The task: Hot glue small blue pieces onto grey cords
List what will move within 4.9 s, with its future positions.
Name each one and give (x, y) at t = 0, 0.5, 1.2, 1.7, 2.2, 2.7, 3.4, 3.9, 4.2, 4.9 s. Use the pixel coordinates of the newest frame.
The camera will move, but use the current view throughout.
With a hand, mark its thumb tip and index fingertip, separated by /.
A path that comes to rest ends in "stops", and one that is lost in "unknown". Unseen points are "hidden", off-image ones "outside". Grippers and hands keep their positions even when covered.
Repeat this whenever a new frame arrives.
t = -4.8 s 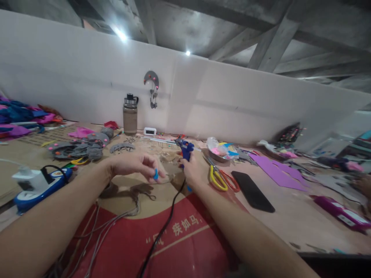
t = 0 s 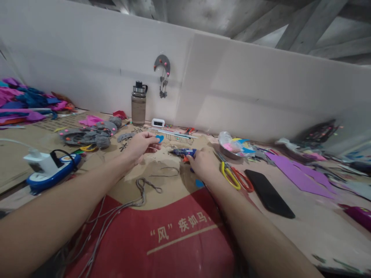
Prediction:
small blue piece: (160, 138) (162, 140) (170, 150) (173, 153) (173, 153) (172, 155) (174, 154) stops
short grey cord: (169, 171) (157, 175) (170, 165) hidden hidden hidden hidden hidden hidden hidden
left hand: (162, 139)/(157, 140) (164, 141)/(159, 141) (173, 151)/(170, 152) (176, 154)/(175, 156) stops
right hand: (188, 153)/(193, 157) (168, 168)/(165, 169) (178, 153)/(176, 155) (179, 152)/(176, 154) (179, 153)/(176, 154) (178, 155)/(174, 153) (179, 153)/(178, 158) (179, 152)/(181, 161) (180, 152)/(182, 161) (179, 152)/(178, 156)

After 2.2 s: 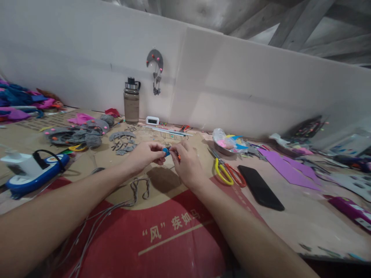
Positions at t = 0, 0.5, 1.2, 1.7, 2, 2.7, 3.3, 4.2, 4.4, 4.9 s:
right hand: (172, 151)/(169, 152) (171, 153)/(167, 151) (172, 151)/(171, 156) (172, 151)/(174, 159) (173, 150)/(175, 159) (172, 151)/(171, 154) stops

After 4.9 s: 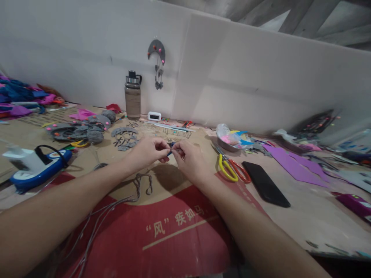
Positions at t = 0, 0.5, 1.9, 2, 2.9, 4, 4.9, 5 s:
blue hot glue gun: hidden hidden (187, 132) (189, 129) (179, 133) stops
small blue piece: (170, 151) (168, 147) (153, 127) stops
left hand: (172, 151)/(171, 152) (171, 144)/(169, 146) (155, 125)/(153, 128) stops
right hand: (174, 150)/(173, 151) (175, 148)/(174, 151) (185, 148)/(185, 142) (184, 147)/(184, 136) (176, 146)/(175, 144) stops

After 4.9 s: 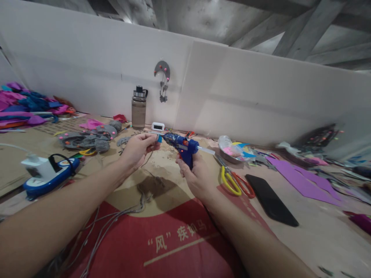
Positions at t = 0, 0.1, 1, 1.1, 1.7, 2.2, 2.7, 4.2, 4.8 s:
short grey cord: (145, 164) (145, 165) (145, 164) (144, 165) (145, 164) (143, 165) (143, 165) (145, 167) (163, 165)
left hand: (159, 136)/(157, 139) (159, 135)/(157, 138) (160, 137)/(158, 139) (160, 137)/(158, 139) (158, 135)/(156, 138) (160, 136)/(158, 140) (161, 137)/(159, 140) (159, 135)/(157, 137) (166, 146)/(168, 146)
right hand: (180, 159)/(179, 156) (179, 159)/(179, 156) (179, 159)/(179, 157) (179, 159)/(179, 156) (181, 158)/(181, 154) (181, 159)/(180, 154) (180, 159)/(181, 154) (183, 156)/(181, 153) (175, 153)/(180, 151)

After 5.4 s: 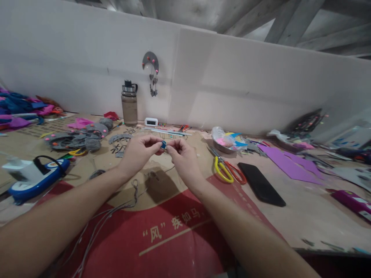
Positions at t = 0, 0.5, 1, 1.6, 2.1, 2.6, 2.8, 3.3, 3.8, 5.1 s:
small blue piece: (163, 144) (164, 147) (166, 148) (166, 150) (167, 151) (165, 152) (164, 150) (164, 149) (165, 151) (168, 155)
left hand: (163, 143)/(165, 142) (164, 144)/(166, 145) (165, 145)/(168, 146) (166, 146)/(167, 148) (168, 149)/(167, 147) (166, 150)/(166, 150) (164, 148)/(164, 149) (165, 147)/(163, 148) (166, 148)/(165, 150) (148, 130)/(143, 136)
right hand: (168, 146)/(168, 146) (170, 144)/(169, 147) (170, 145)/(170, 148) (169, 145)/(169, 148) (170, 146)/(170, 150) (169, 148)/(168, 151) (168, 148)/(168, 151) (168, 148)/(169, 151) (168, 149)/(168, 151) (173, 153)/(173, 156)

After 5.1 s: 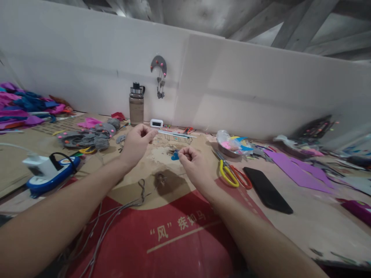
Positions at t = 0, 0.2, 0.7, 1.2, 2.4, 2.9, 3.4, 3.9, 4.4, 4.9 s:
blue hot glue gun: hidden hidden hidden hidden (188, 157) (186, 155) (185, 148) (184, 137) (182, 139) (181, 140)
small blue piece: (175, 156) (176, 155) (175, 155) (174, 156) (162, 136) (143, 115) (154, 126) (155, 131) (158, 133) (159, 134)
short grey cord: (162, 177) (162, 177) (162, 176) (160, 176) (159, 158) (147, 162) (140, 162) (138, 164) stops
left hand: (156, 131)/(152, 136) (158, 131)/(157, 136) (163, 136)/(160, 146) (173, 155)/(176, 154) (160, 134)/(160, 135) (138, 114)/(141, 114) (152, 125)/(152, 126) (153, 129)/(152, 132) (157, 131)/(155, 134) (158, 132)/(156, 135)
right hand: (181, 154)/(180, 157) (181, 153)/(181, 157) (180, 154)/(181, 158) (179, 155)/(178, 158) (165, 170)/(157, 171) (187, 154)/(190, 153) unknown

